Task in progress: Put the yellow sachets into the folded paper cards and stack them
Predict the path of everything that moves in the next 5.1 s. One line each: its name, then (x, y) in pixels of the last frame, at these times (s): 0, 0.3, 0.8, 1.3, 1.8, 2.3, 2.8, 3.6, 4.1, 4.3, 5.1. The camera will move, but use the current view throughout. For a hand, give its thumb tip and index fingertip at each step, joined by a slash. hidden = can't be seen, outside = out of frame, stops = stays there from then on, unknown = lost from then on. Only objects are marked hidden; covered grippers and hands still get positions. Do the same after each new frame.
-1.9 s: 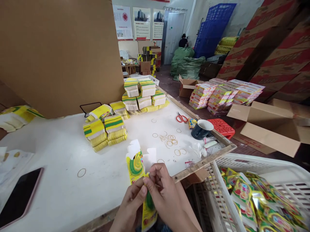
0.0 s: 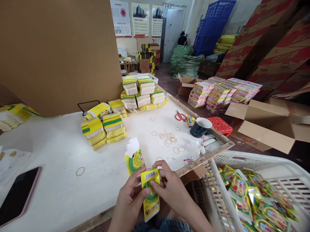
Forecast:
yellow printed paper carton: (151, 194) (155, 195) (242, 169) hidden hidden hidden hidden hidden hidden hidden hidden
yellow printed paper carton: (135, 160) (135, 160) (135, 160) (134, 166) (135, 167) (130, 182) (140, 176) (146, 200) (143, 196) (144, 197) (252, 179)
yellow printed paper carton: hidden hidden hidden hidden hidden hidden hidden (139, 158) (139, 158) (139, 158) (139, 165)
left hand: (149, 187)/(147, 168) (150, 186)/(148, 171) (135, 173)/(126, 164) (135, 177)/(128, 188) (136, 180)/(129, 189) (130, 176)/(137, 171) (138, 173)/(135, 165) (143, 190)/(138, 164) (143, 187)/(143, 168) (143, 186)/(143, 169) (134, 177)/(128, 174)
right hand: (155, 182)/(152, 170) (156, 174)/(154, 171) (228, 162)/(229, 159) (160, 166)/(156, 166) (138, 172)/(132, 161) (133, 170)/(134, 162) (146, 165)/(146, 168) (152, 169)/(150, 158) (148, 181)/(145, 166) (146, 177)/(144, 167) (219, 163)/(219, 158)

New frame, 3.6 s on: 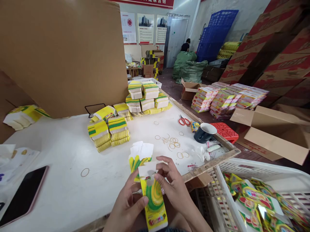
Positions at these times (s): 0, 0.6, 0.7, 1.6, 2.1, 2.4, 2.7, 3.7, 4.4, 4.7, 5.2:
yellow printed paper carton: (155, 200) (150, 197) (152, 198) (259, 187) hidden hidden hidden hidden hidden hidden hidden
yellow printed paper carton: (144, 159) (144, 159) (144, 159) (143, 168) (141, 169) (140, 182) (145, 192) (154, 203) (150, 198) (150, 198) (149, 196)
left hand: (148, 193)/(142, 167) (147, 190)/(147, 172) (148, 190)/(148, 172) (137, 181)/(132, 177) (137, 181)/(132, 186) (134, 178)/(135, 174) (141, 182)/(147, 173) (149, 199)/(144, 182) (149, 191)/(150, 172) stops
right hand: (157, 172)/(154, 162) (152, 185)/(149, 170) (151, 181)/(148, 171) (225, 170)/(224, 164) (144, 178)/(137, 165) (142, 170)/(141, 161) (143, 173)/(144, 166) (156, 177)/(156, 182) (155, 184)/(151, 173) stops

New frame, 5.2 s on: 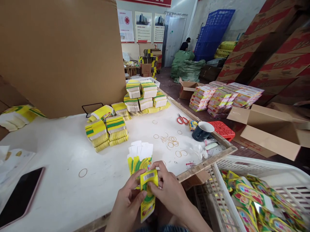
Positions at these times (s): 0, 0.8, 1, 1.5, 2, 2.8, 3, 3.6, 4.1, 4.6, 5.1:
yellow printed paper carton: (148, 195) (157, 193) (214, 176) hidden hidden hidden hidden hidden hidden hidden hidden
yellow printed paper carton: (143, 163) (143, 163) (142, 169) (142, 170) (145, 183) (148, 178) (149, 183) (153, 198) (148, 193) (154, 202) hidden
left hand: (147, 189)/(147, 171) (155, 188)/(157, 182) (147, 178)/(141, 165) (140, 177)/(134, 170) (140, 174)/(140, 170) (144, 176)/(140, 168) (143, 179)/(134, 162) (149, 189)/(146, 171) (147, 186)/(146, 170) (152, 183)/(154, 175) (143, 172)/(135, 165)
right hand: (154, 184)/(150, 171) (163, 183)/(163, 186) (213, 175)/(212, 174) (152, 172)/(146, 162) (144, 167)/(143, 162) (152, 170)/(149, 169) (154, 173)/(152, 161) (158, 172)/(152, 168) (152, 181)/(149, 168) (156, 176)/(154, 179) (190, 166)/(190, 163)

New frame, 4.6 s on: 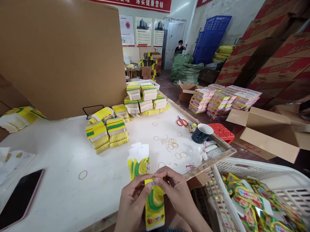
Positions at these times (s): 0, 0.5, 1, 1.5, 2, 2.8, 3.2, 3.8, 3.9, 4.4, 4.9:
yellow printed paper carton: (142, 165) (142, 169) (142, 170) (142, 169) (144, 175) (150, 181) (155, 198) (154, 195) (153, 197) (157, 203) (259, 184)
left hand: (153, 184)/(154, 176) (143, 173)/(135, 166) (138, 176)/(135, 172) (137, 173)/(136, 172) (140, 174)/(140, 177) (146, 177)/(139, 168) (150, 190)/(145, 174) (152, 188)/(149, 171) (150, 188)/(149, 170) (152, 185)/(153, 176) (132, 174)/(124, 167)
right hand: (156, 178)/(154, 180) (190, 167)/(189, 165) (147, 172)/(142, 165) (146, 171)/(143, 163) (148, 172)/(148, 165) (154, 170)/(153, 172) (157, 174)/(155, 179) (157, 181)/(152, 170) (157, 182)/(152, 171) (155, 177)/(153, 177) (240, 171)/(239, 168)

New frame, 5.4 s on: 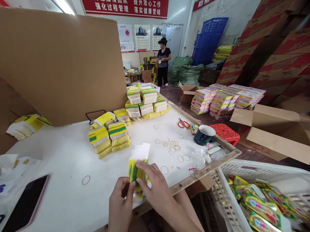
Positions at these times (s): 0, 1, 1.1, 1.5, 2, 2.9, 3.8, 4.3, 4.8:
yellow printed paper carton: (139, 173) (149, 188) (151, 190) (156, 205) (152, 197) (150, 198) hidden hidden hidden
yellow printed paper carton: hidden hidden hidden (135, 168) (135, 168) (135, 168) (135, 168) (136, 175) (144, 199)
left hand: (134, 180)/(133, 185) (147, 184)/(138, 171) (147, 186)/(136, 168) (151, 198)/(144, 178) (150, 190)/(146, 175) (149, 191)/(146, 175) (135, 176)/(127, 169) (134, 184)/(131, 194) (142, 188)/(147, 181)
right hand: (141, 179)/(135, 167) (153, 176)/(153, 172) (155, 176)/(155, 166) (156, 177)/(156, 184) (156, 189)/(151, 174) (155, 186)/(150, 176) unknown

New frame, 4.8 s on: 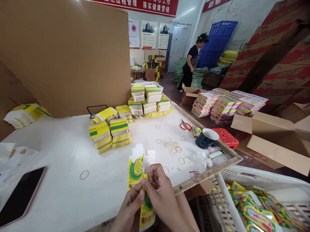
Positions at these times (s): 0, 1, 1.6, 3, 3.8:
yellow printed paper carton: (148, 200) (156, 206) (151, 201) (156, 203) hidden
left hand: (145, 188)/(149, 181) (149, 200)/(145, 177) (147, 194)/(146, 177) (151, 195)/(147, 178) (134, 178)/(131, 176)
right hand: (145, 179)/(146, 177) (159, 178)/(157, 186) (154, 188)/(151, 175) (158, 180)/(157, 180) (220, 175)/(218, 171)

